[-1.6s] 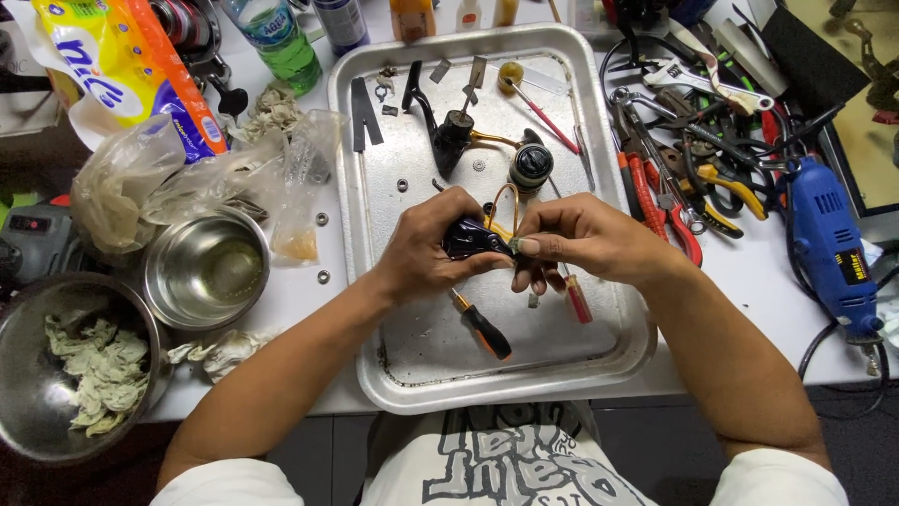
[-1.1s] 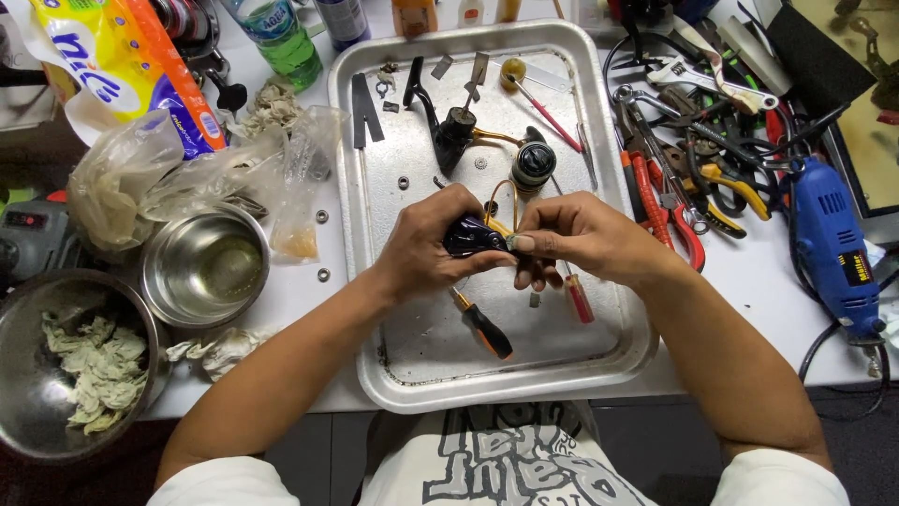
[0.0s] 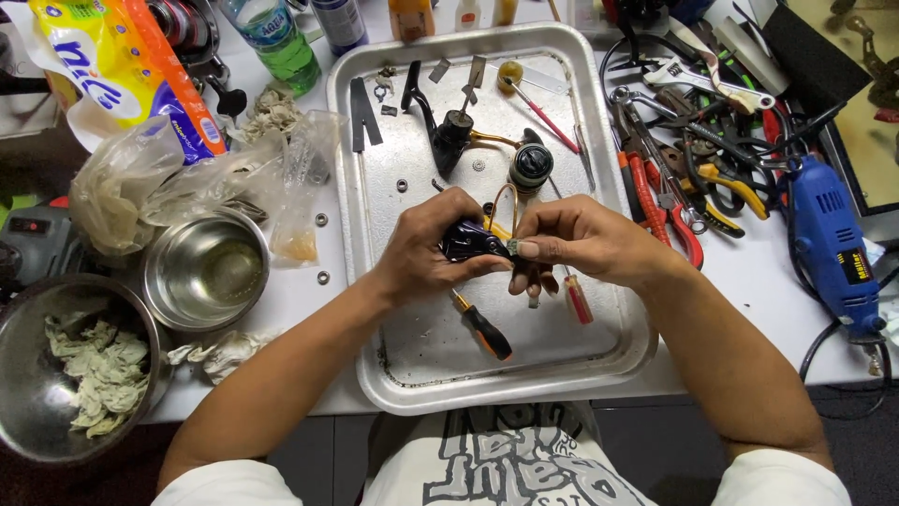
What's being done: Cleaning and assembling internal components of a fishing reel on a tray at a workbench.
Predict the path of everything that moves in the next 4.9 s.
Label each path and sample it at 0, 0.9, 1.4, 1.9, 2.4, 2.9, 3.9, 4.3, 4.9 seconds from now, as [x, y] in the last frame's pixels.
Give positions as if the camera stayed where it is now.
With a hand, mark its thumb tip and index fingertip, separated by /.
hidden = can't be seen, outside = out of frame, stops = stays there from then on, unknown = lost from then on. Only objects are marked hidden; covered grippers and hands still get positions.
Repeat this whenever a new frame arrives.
black reel rotor with gold bail wire: [472, 242] [473, 242] [472, 241] [470, 240] [460, 235] [466, 246] [460, 255] [467, 259] [472, 258]
small green-grey sandpaper strip: [513, 247] [508, 247] [508, 245] [513, 245] [535, 222] [515, 252] [537, 249] [511, 273] [506, 275]
left hand: [505, 265]/[481, 231] [507, 265]/[481, 231] [505, 264]/[481, 231] [505, 262]/[480, 230] [492, 260]/[476, 223] [500, 271]/[481, 230] [492, 286]/[478, 228] [497, 288]/[484, 232] [500, 287]/[492, 237]
right hand: [516, 250]/[515, 265] [511, 247]/[517, 263] [514, 247]/[518, 263] [515, 250]/[517, 264] [539, 220]/[526, 233] [520, 256]/[525, 265] [540, 250]/[540, 259] [514, 273]/[511, 288] [516, 278]/[513, 287]

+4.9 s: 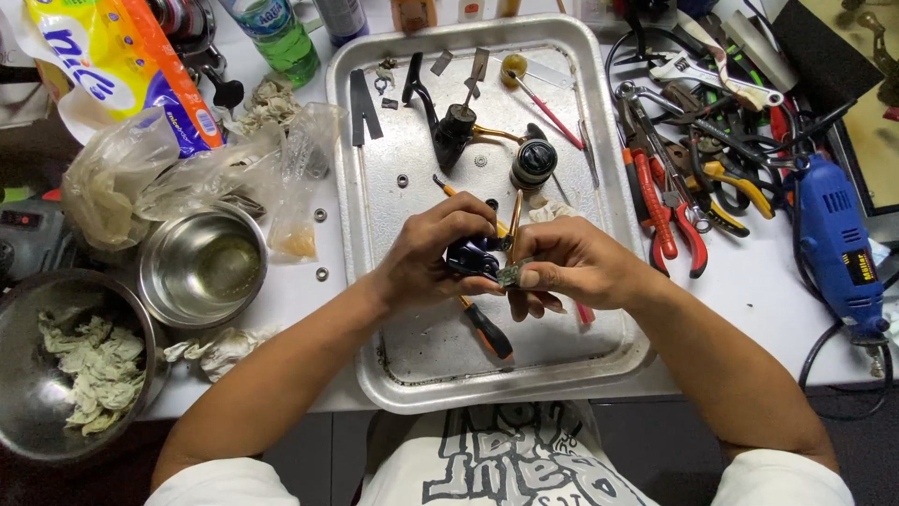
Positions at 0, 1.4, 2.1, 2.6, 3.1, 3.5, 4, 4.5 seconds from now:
black reel rotor with gold bail wire: [473, 257] [464, 242] [466, 247] [469, 250] [470, 252] [469, 252] [473, 250] [470, 265]
small green-grey sandpaper strip: [508, 275] [529, 246] [503, 257] [493, 259] [493, 262] [494, 260] [492, 266] [498, 290]
left hand: [502, 287]/[494, 237] [483, 272]/[490, 227] [501, 281]/[488, 238] [505, 280]/[493, 244] [507, 281]/[497, 253] [505, 279]/[494, 250] [504, 284]/[490, 218] [505, 305]/[519, 215]
right hand: [519, 278]/[515, 288] [528, 249]/[526, 246] [516, 263]/[513, 261] [508, 264]/[511, 276] [509, 261]/[513, 279] [508, 259]/[509, 277] [510, 264]/[517, 281] [510, 287]/[511, 296]

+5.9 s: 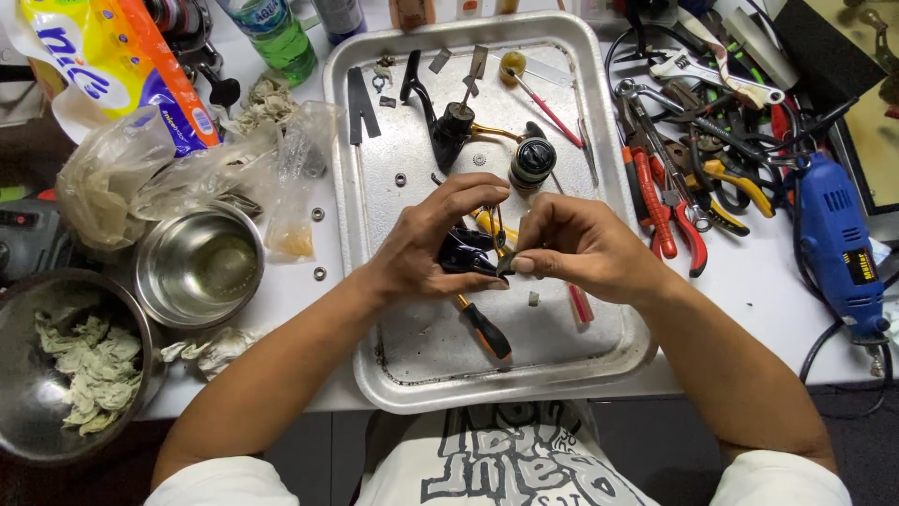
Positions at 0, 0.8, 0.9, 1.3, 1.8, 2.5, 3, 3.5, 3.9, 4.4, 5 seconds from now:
small green-grey sandpaper strip: [506, 263] [516, 233] [504, 247] [484, 264] [496, 259] [491, 263] [503, 260] [522, 243] [483, 274] [485, 269] [504, 254]
left hand: [506, 284]/[510, 190] [500, 277]/[502, 181] [502, 277]/[503, 184] [503, 286]/[516, 200] [506, 284]/[522, 200] [506, 284]/[525, 201] [502, 290]/[518, 200] [497, 292]/[505, 192] [505, 295]/[522, 215] [503, 293]/[524, 207] [501, 288]/[514, 199]
right hand: [517, 265]/[520, 253] [530, 239]/[530, 246] [520, 249]/[520, 255] [506, 266]/[508, 280] [514, 265]/[510, 284] [514, 267]/[512, 278] [514, 265]/[509, 274] [535, 248]/[528, 242] [505, 280]/[509, 280] [511, 272]/[510, 287] [518, 260]/[521, 261]

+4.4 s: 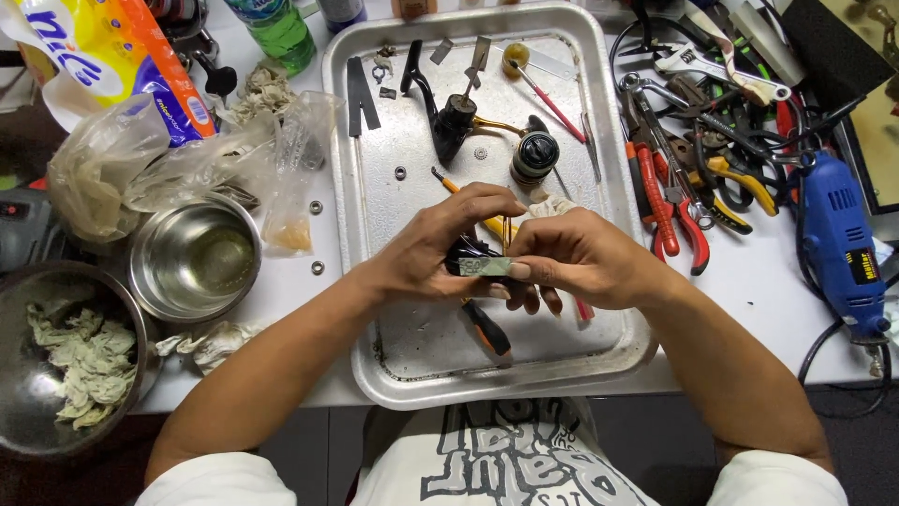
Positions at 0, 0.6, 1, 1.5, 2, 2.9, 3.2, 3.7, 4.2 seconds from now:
small green-grey sandpaper strip: [486, 266] [506, 250] [496, 264] [496, 265] [488, 264] [500, 258] [492, 265] [497, 268] [499, 252]
left hand: [504, 289]/[527, 202] [502, 284]/[516, 194] [501, 292]/[521, 204] [496, 290]/[520, 206] [502, 291]/[524, 211] [503, 286]/[520, 203] [506, 287]/[524, 204] [501, 287]/[519, 204] [508, 293]/[519, 185]
right hand: [512, 269]/[511, 283] [520, 256]/[523, 257] [512, 272]/[510, 283] [513, 272]/[512, 286] [511, 269]/[512, 283] [512, 264]/[513, 278] [512, 268]/[513, 282] [513, 269]/[507, 281] [518, 252]/[512, 265]

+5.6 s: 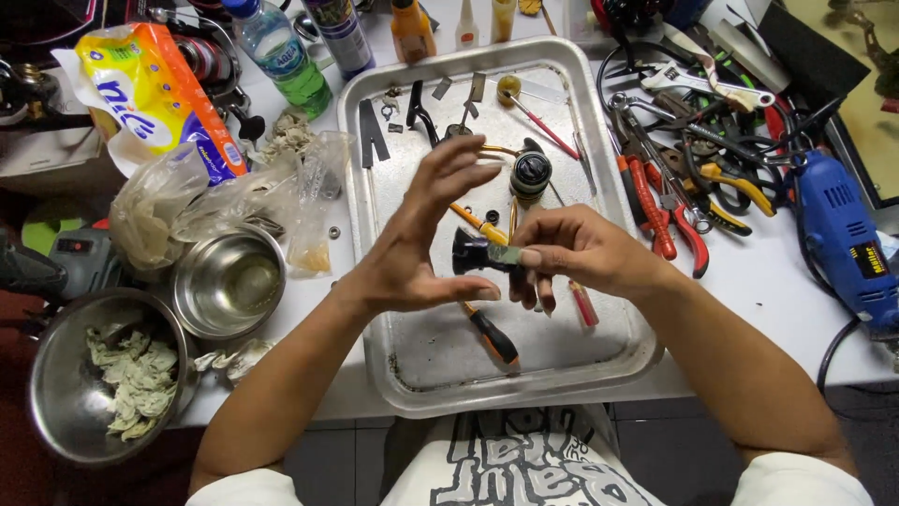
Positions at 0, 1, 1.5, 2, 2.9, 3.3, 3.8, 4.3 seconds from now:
black reel rotor with gold bail wire: [478, 252] [468, 259] [463, 257] [461, 259] [467, 264] [467, 264] [468, 261] [462, 254]
small green-grey sandpaper strip: [506, 256] [488, 261] [508, 260] [501, 261] [489, 268] [490, 265] [495, 259] [508, 244]
left hand: [497, 289]/[495, 170] [502, 283]/[500, 201] [494, 289]/[494, 198] [496, 292]/[494, 202] [499, 292]/[509, 214] [500, 291]/[510, 212] [496, 286]/[506, 208] [487, 280]/[495, 203]
right hand: [523, 260]/[514, 271] [507, 261]/[509, 275] [518, 257]/[515, 270] [512, 260]/[516, 263] [503, 268]/[506, 282] [501, 266]/[506, 283] [500, 261]/[506, 280] [517, 240]/[508, 259]

